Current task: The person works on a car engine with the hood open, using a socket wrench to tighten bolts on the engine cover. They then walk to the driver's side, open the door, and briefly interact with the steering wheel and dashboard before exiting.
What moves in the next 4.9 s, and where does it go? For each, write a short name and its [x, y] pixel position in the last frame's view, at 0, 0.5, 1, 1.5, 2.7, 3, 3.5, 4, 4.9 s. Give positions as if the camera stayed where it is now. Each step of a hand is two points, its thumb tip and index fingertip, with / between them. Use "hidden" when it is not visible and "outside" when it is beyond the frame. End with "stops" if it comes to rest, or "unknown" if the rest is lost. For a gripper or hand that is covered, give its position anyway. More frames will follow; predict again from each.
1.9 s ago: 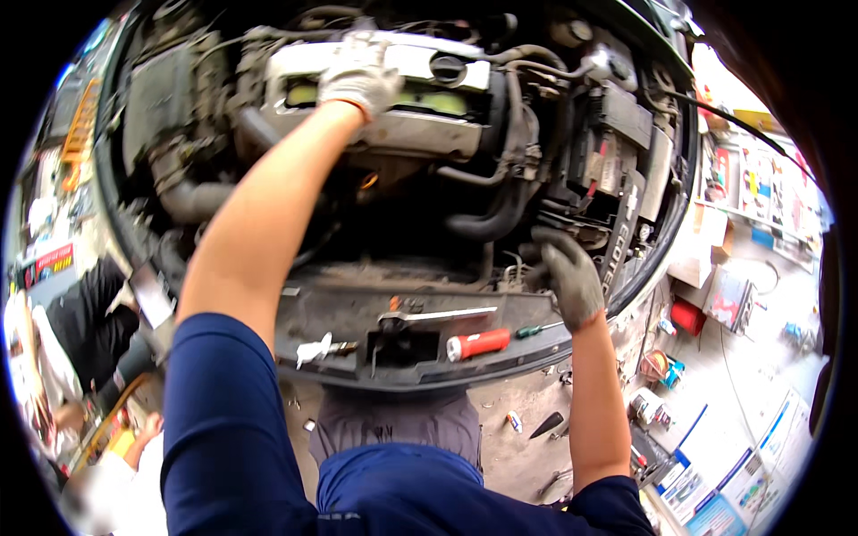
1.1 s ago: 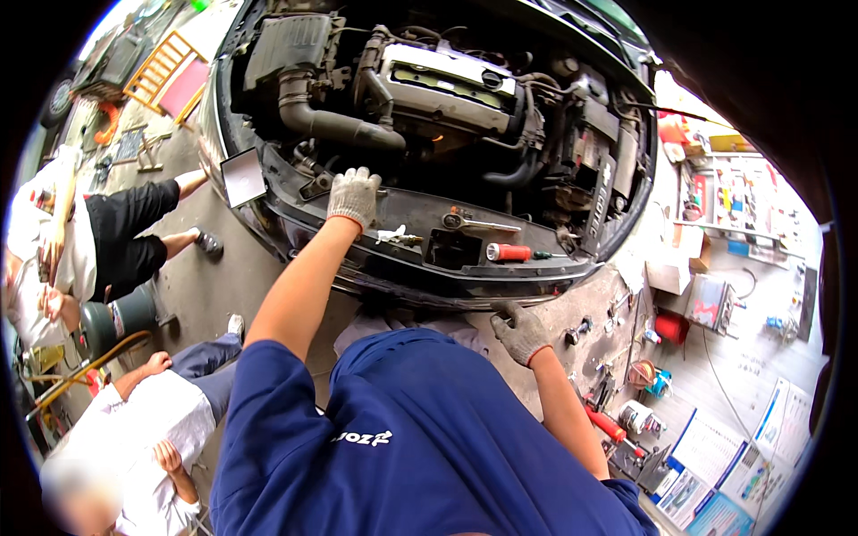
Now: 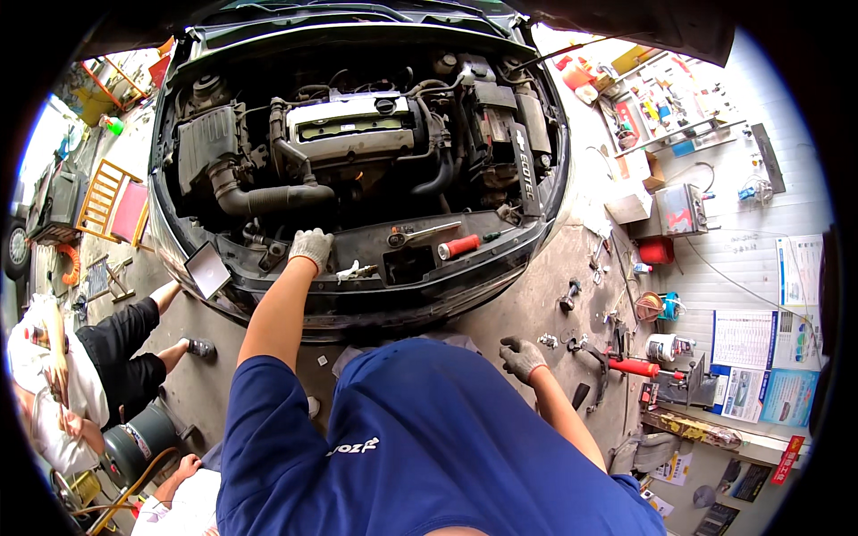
long thin metal bolt: hidden hidden hidden [444, 276] [460, 267] [458, 265] [457, 263] [456, 262] [405, 125]
left hand: [323, 248]/[325, 243] [321, 242]/[325, 234] [404, 260]/[408, 252] [434, 277]/[435, 264] [313, 246]/[295, 247] [317, 247]/[302, 238] [319, 253]/[313, 240] [318, 254]/[310, 236] [374, 214]/[372, 212]
right hand: [500, 350]/[501, 343] [499, 351]/[499, 344] [480, 317]/[482, 301] [455, 273]/[454, 270] [474, 272]/[470, 266] [474, 268]/[469, 263] [473, 268]/[468, 262] [471, 266]/[467, 262] [408, 120]/[409, 116]

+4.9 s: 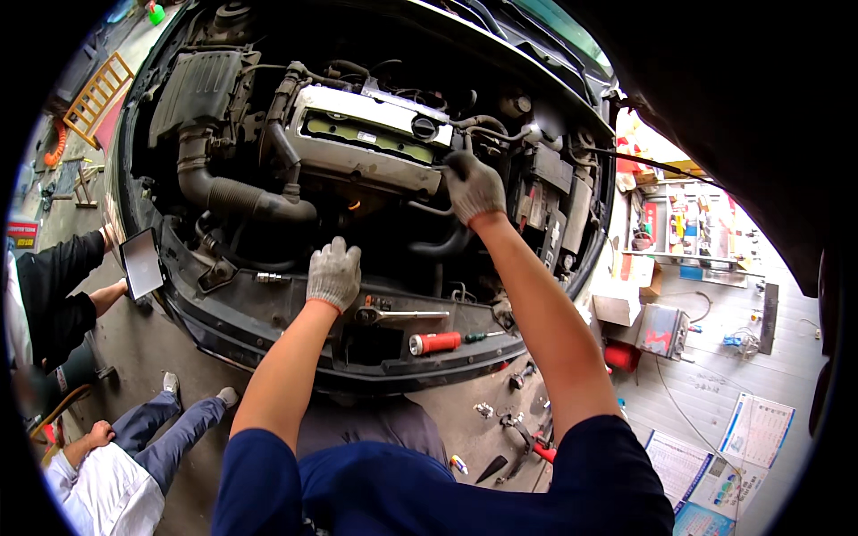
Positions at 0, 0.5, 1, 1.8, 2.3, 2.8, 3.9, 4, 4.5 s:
long thin metal bolt: [437, 167] [400, 145] hidden hidden hidden hidden hidden hidden hidden
left hand: [354, 262]/[353, 258] [347, 269]/[344, 265] [340, 273]/[341, 266] [212, 251]/[208, 253] [217, 244]/[212, 247] [221, 243]/[214, 243] [221, 247]/[210, 244] [223, 246]/[212, 242] [225, 245]/[218, 245]
right hand: [444, 167]/[447, 161] [400, 145]/[402, 140] [388, 144]/[405, 147] [393, 141]/[404, 145] [402, 137]/[412, 143] [405, 140]/[417, 144] [406, 144]/[416, 144] [408, 146]/[416, 141] [414, 145]/[418, 149]

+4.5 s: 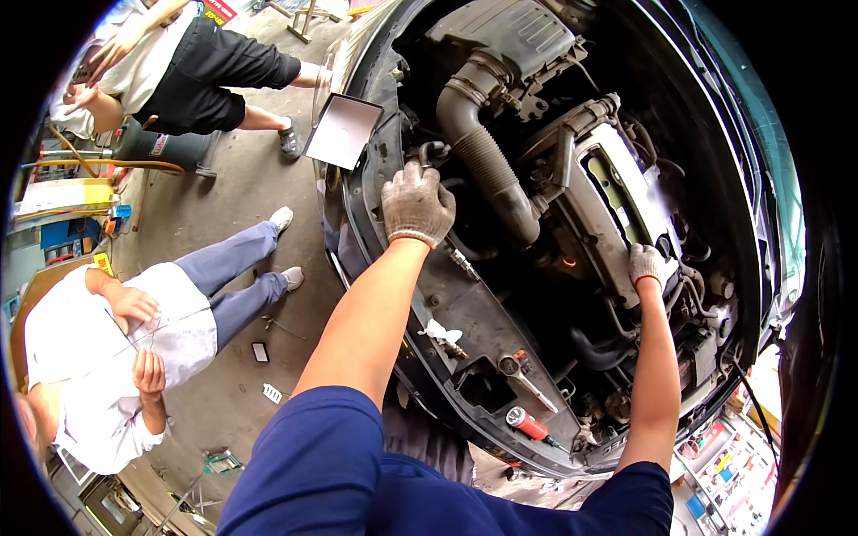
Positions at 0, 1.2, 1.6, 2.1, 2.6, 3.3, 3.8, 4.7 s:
shallow black box lid with white interior: [345, 131] [358, 125] [255, 331] hidden hidden hidden hidden hidden
left hand: [442, 189]/[434, 183] [465, 180]/[455, 173] [453, 185]/[448, 178] [557, 279]/[545, 232] [467, 182]/[459, 170] [437, 188]/[433, 181] [439, 191]/[437, 189] [448, 192]/[444, 189]
right hand: [639, 250]/[637, 253] [389, 101]/[402, 92] [328, 239]/[340, 222] [524, 300]/[532, 265] [637, 211]/[636, 215] [604, 180]/[610, 179] [601, 185]/[607, 183] [599, 176]/[609, 179]

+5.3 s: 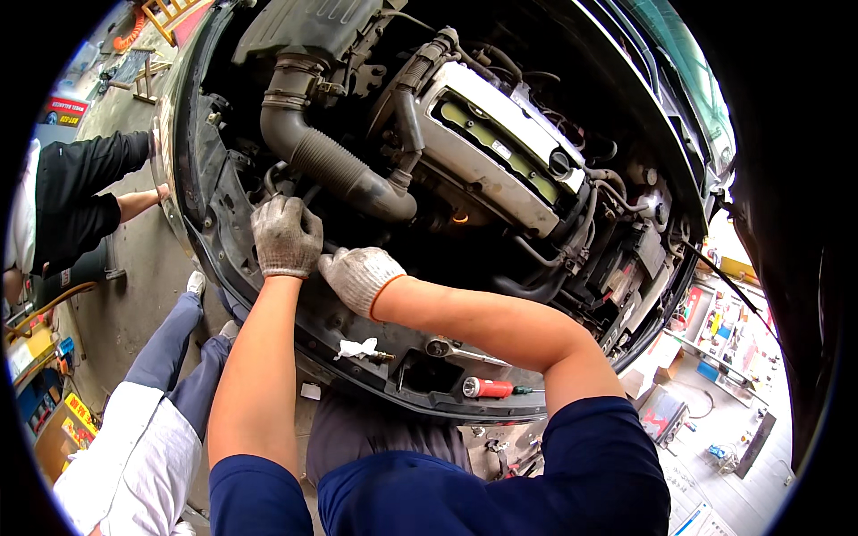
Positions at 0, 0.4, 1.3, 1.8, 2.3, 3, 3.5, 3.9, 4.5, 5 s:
right hand: [349, 289]/[339, 268] [414, 187]/[413, 175] [473, 113]/[491, 111] [470, 120]/[492, 114] [484, 124]/[481, 117] [483, 121]/[489, 115] [484, 129]/[491, 122] [489, 129]/[493, 129] [479, 122]/[492, 122] [493, 136]/[503, 134]

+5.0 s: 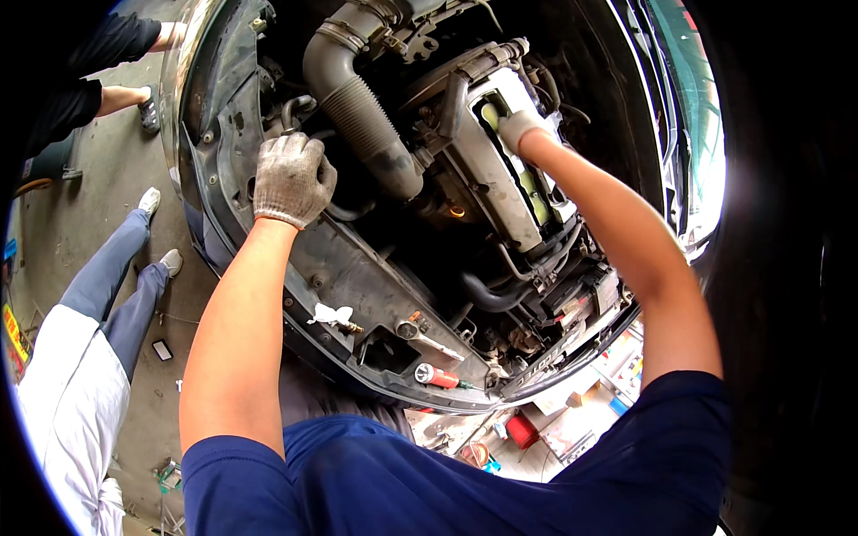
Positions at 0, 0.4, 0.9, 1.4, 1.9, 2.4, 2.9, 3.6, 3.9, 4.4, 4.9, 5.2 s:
right hand: [505, 146]/[514, 147] [510, 147]/[515, 145] [513, 145]/[516, 151] [495, 128]/[497, 128] [496, 137]/[504, 137] [498, 142]/[506, 145] [497, 138]/[502, 138] [495, 127]/[505, 141] [503, 140]/[509, 140] [498, 139]/[502, 142] [496, 130]/[507, 134] [495, 140]/[506, 137]

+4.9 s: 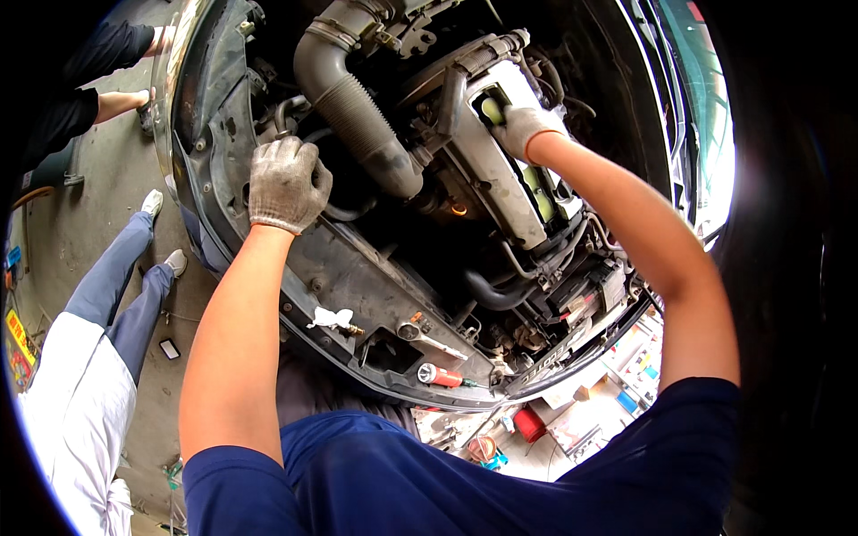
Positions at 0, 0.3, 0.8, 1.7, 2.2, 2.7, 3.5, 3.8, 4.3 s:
right hand: [504, 125]/[516, 129] [503, 135]/[514, 131] [500, 124]/[509, 124] [508, 128]/[509, 122] [504, 130]/[515, 131] [520, 141]/[514, 135] [509, 130]/[515, 134] [504, 130]/[514, 122] [501, 128]/[513, 123]

